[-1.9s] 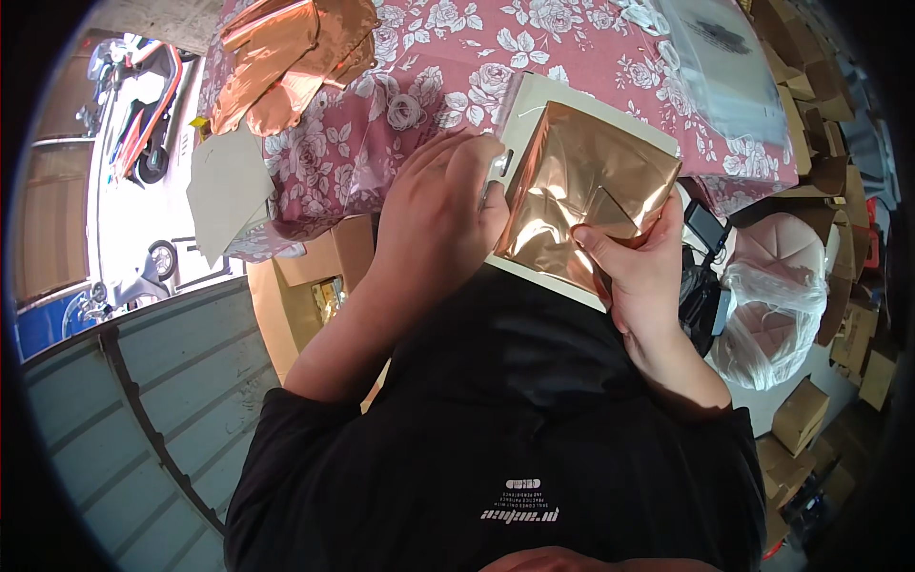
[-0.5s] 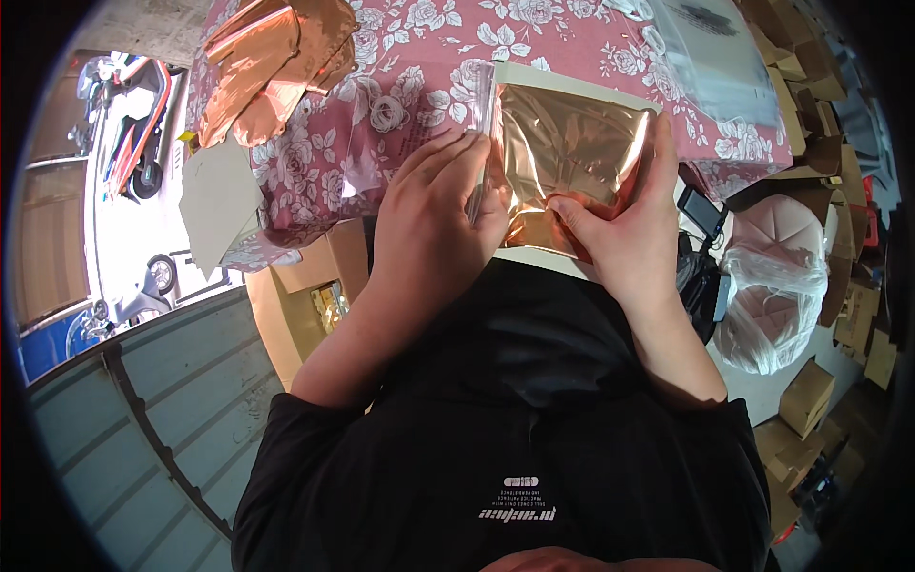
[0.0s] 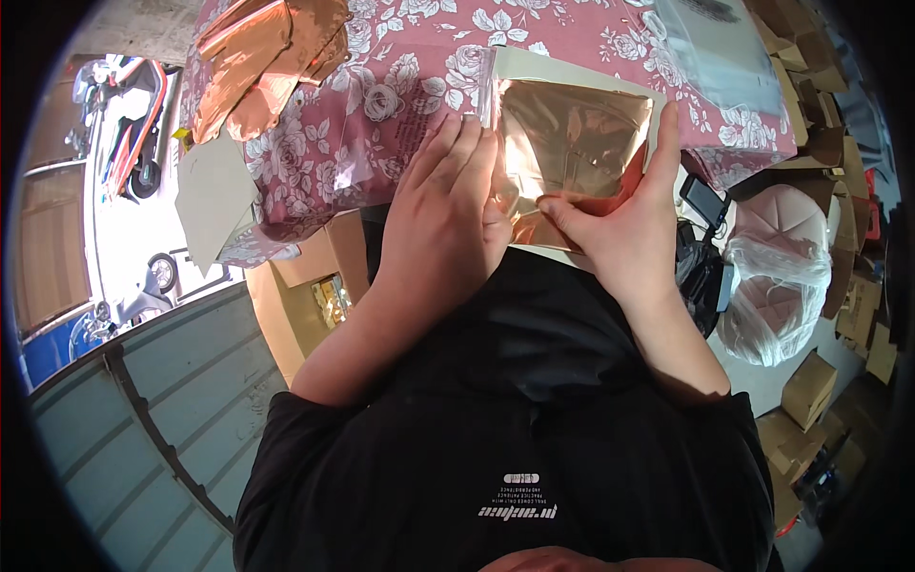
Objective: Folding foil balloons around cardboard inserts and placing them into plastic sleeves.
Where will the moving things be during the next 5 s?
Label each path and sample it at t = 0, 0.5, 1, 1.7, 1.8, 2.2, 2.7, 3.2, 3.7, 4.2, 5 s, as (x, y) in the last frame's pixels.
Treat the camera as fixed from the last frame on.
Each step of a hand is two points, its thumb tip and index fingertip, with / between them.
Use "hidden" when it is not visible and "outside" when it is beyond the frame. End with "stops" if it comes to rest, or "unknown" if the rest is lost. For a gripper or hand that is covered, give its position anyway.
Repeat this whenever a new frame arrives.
folded copper foil balloon with cardboard insert: (569, 152) (567, 145) (565, 128) (544, 140) (542, 138) (562, 147) (558, 165) (578, 134) (498, 113) (523, 152) (535, 145)
clear plastic sleeve with printed warning: (422, 120) (417, 116) (398, 110) (404, 122) (404, 122) (404, 122) (404, 122) (404, 122) (371, 117) (415, 98) (423, 84)
left hand: (487, 202)/(488, 135) (483, 197)/(489, 130) (494, 187)/(493, 118) (498, 187)/(488, 134) (499, 188)/(490, 137) (510, 195)/(503, 141) (522, 224)/(522, 168) (381, 251)/(325, 230) (398, 179)/(399, 134) (445, 221)/(439, 156) (442, 189)/(461, 138)
right hand: (569, 192)/(674, 106) (558, 184)/(669, 100) (558, 159)/(605, 57) (537, 153)/(531, 94) (571, 150)/(589, 104) (615, 173)/(613, 157) (608, 170)/(597, 156) (649, 157)/(643, 126) (621, 142)/(649, 107) (622, 143)/(619, 149) (570, 209)/(585, 163)

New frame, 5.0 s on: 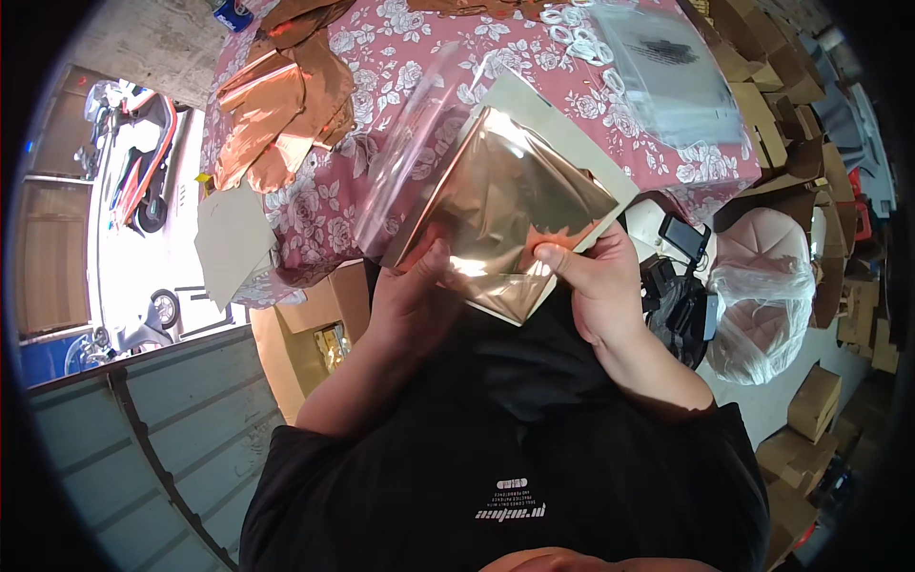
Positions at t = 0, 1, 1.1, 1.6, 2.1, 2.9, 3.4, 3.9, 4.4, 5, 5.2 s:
folded copper foil balloon with cardboard insert: (508, 203) (494, 188) (493, 187) (487, 194) (486, 191) (479, 186) (486, 199) (482, 195) (472, 182) (463, 181) (474, 185)
clear plastic sleeve with printed warning: (415, 160) (427, 158) (429, 155) (415, 176) (430, 181) (419, 174) (422, 184) (427, 178) (439, 174) (436, 170) (448, 176)
left hand: (432, 243)/(448, 200) (465, 251)/(466, 217) (460, 249)/(462, 213) (455, 252)/(453, 213) (457, 260)/(459, 233) (446, 262)/(447, 234) (431, 255)/(428, 243) (444, 262)/(443, 245) (452, 257)/(447, 233) (456, 246)/(455, 230) (439, 269)/(447, 249)
right hand: (539, 255)/(551, 215) (526, 236)/(541, 196) (530, 233)/(540, 193) (553, 223)/(552, 216) (525, 240)/(534, 214) (524, 258)/(518, 245) (538, 266)/(525, 259) (531, 244)/(530, 233) (508, 247)/(519, 221) (509, 244)/(504, 213) (534, 235)/(521, 217)

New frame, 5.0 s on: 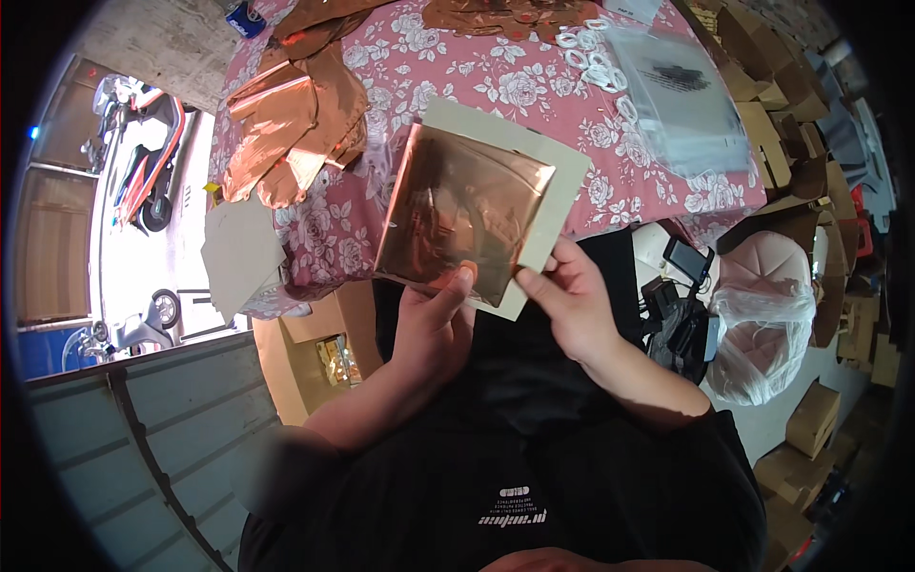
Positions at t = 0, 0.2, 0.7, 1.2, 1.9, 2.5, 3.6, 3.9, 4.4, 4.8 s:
folded copper foil balloon with cardboard insert: (475, 207) (486, 212) (515, 266) (521, 279) (506, 279) (509, 285) (502, 283) (504, 273) (497, 271) (490, 261)
clear plastic sleeve with printed warning: (450, 200) (464, 207) (506, 267) (513, 280) (501, 280) (506, 282) (502, 283) (504, 273) (497, 271) (490, 261)
left hand: (466, 272)/(466, 256) (449, 295)/(457, 274) (435, 289)/(435, 250) (446, 295)/(448, 265) (438, 289)/(444, 272) (442, 288)/(457, 272) (414, 258)/(428, 249) (450, 277)/(453, 254) (458, 286)/(452, 257) (450, 276)/(445, 245)
right hand: (518, 272)/(515, 241) (543, 264)/(532, 246) (579, 270)/(559, 254) (584, 274)/(573, 272) (573, 275)/(570, 269) (566, 284)/(574, 276) (560, 278)/(579, 277) (569, 270)/(569, 264) (553, 279)/(558, 252) (564, 282)/(561, 247)

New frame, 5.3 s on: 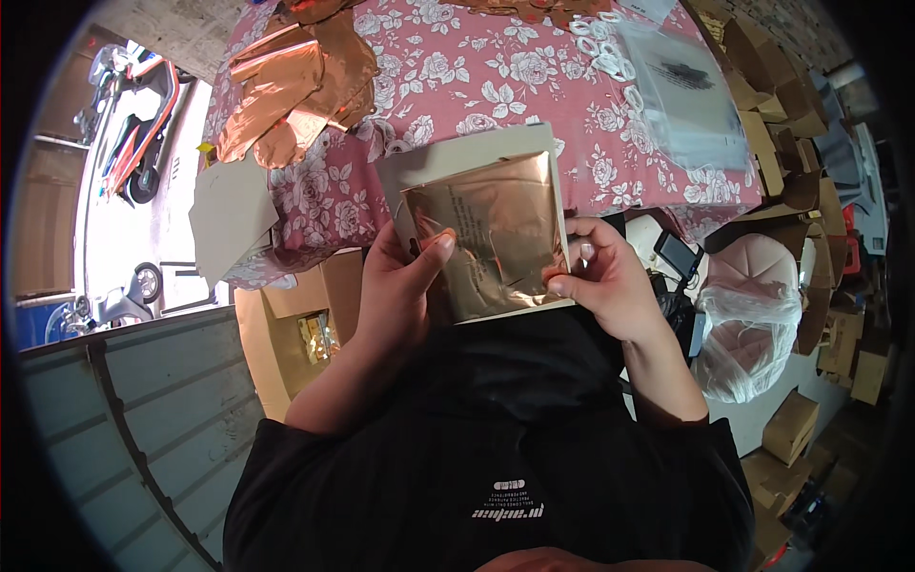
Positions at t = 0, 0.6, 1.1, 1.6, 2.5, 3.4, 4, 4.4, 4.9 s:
folded copper foil balloon with cardboard insert: (483, 226) (485, 196) (513, 116) (493, 120) (484, 117) (481, 122) (485, 120) (491, 139) (534, 217)
clear plastic sleeve with printed warning: (483, 226) (490, 197) (513, 116) (493, 120) (484, 117) (481, 122) (485, 120) (491, 139) (534, 217)
thin plastic straw: hidden hidden hidden outside (604, 153) (577, 133) (569, 135) hidden hidden
left hand: (444, 238)/(435, 213) (443, 181)/(433, 144) (512, 149)/(499, 87) (545, 207)/(539, 150) (513, 190)/(527, 149) (516, 186)/(528, 149) (520, 192)/(528, 157) (533, 218)/(522, 172) (520, 164)/(494, 106)
right hand: (551, 285)/(553, 227) (619, 191)/(622, 175) outside outside (619, 164)/(625, 157) (590, 141)/(592, 133) (582, 133)/(594, 115) (576, 223)/(598, 216) (585, 265)/(602, 218)

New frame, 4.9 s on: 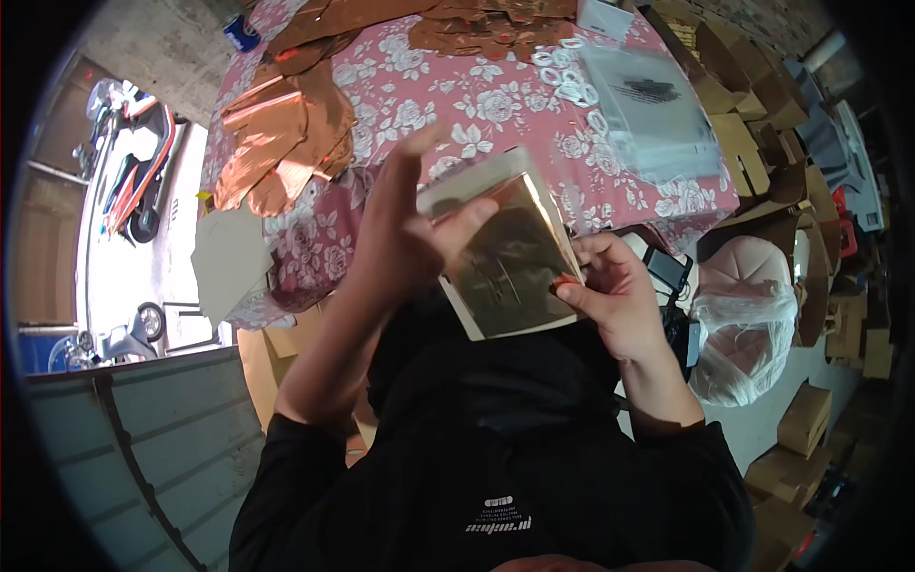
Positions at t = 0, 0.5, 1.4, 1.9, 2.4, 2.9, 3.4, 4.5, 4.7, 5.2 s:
folded copper foil balloon with cardboard insert: (503, 250) (508, 271) (536, 311) (538, 311) (531, 307) (621, 260) (575, 274) (496, 320) stops
clear plastic sleeve with printed warning: (503, 250) (508, 271) (536, 311) (538, 311) (531, 307) (621, 260) (575, 274) (496, 320) stops
thin adhesive backing strip: hidden hidden hidden hidden (517, 277) (458, 367) hidden hidden hidden hidden
left hand: (484, 203)/(457, 152) (454, 234)/(421, 186) (510, 258)/(521, 244) (517, 262)/(526, 249) (484, 221)/(484, 212) (415, 306)/(413, 302) (457, 279)/(453, 272) (413, 264)/(430, 252) (411, 261)/(426, 247) (403, 283)/(419, 275)
right hand: (559, 291)/(572, 245) (589, 241)/(589, 219) (530, 305)/(527, 244) (533, 300)/(527, 250) (544, 293)/(540, 259) (691, 246)/(688, 220) (650, 247)/(648, 220) (573, 268)/(565, 238) (575, 264)/(566, 239) (569, 266)/(562, 262)

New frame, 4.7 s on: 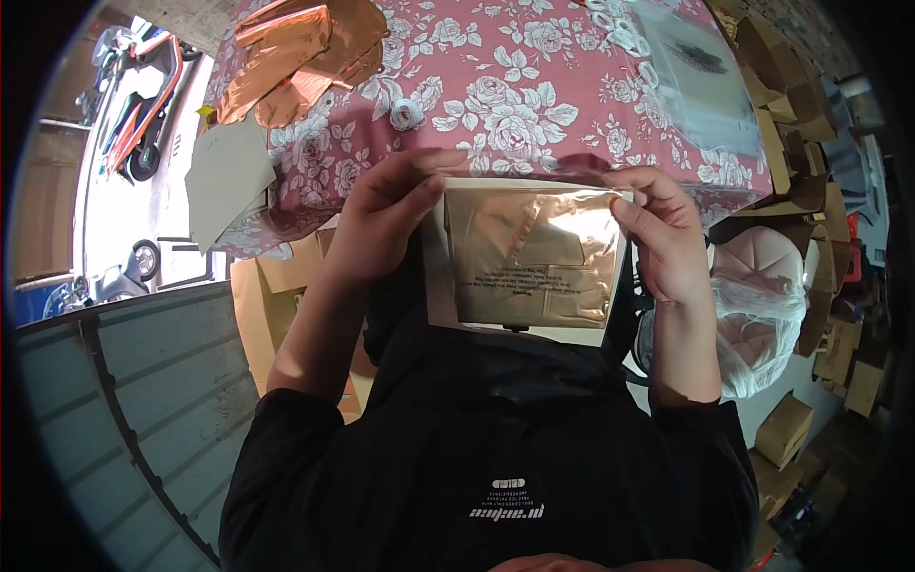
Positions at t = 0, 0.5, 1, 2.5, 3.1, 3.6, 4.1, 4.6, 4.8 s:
folded copper foil balloon with cardboard insert: (529, 257) (528, 265) (526, 270) (502, 248) (262, 312) (306, 314) hidden hidden hidden
clear plastic sleeve with printed warning: (529, 257) (528, 265) (526, 270) (502, 248) (262, 312) (306, 314) hidden hidden hidden
left hand: (435, 181)/(454, 166) (422, 206)/(442, 198) (412, 229)/(441, 229) (466, 252)/(460, 233) (244, 318)/(244, 317) (316, 334)/(297, 325) (340, 83)/(338, 55) outside outside
right hand: (618, 208)/(610, 180) (610, 211)/(603, 204) (616, 222)/(608, 222) (508, 264)/(531, 235) unknown

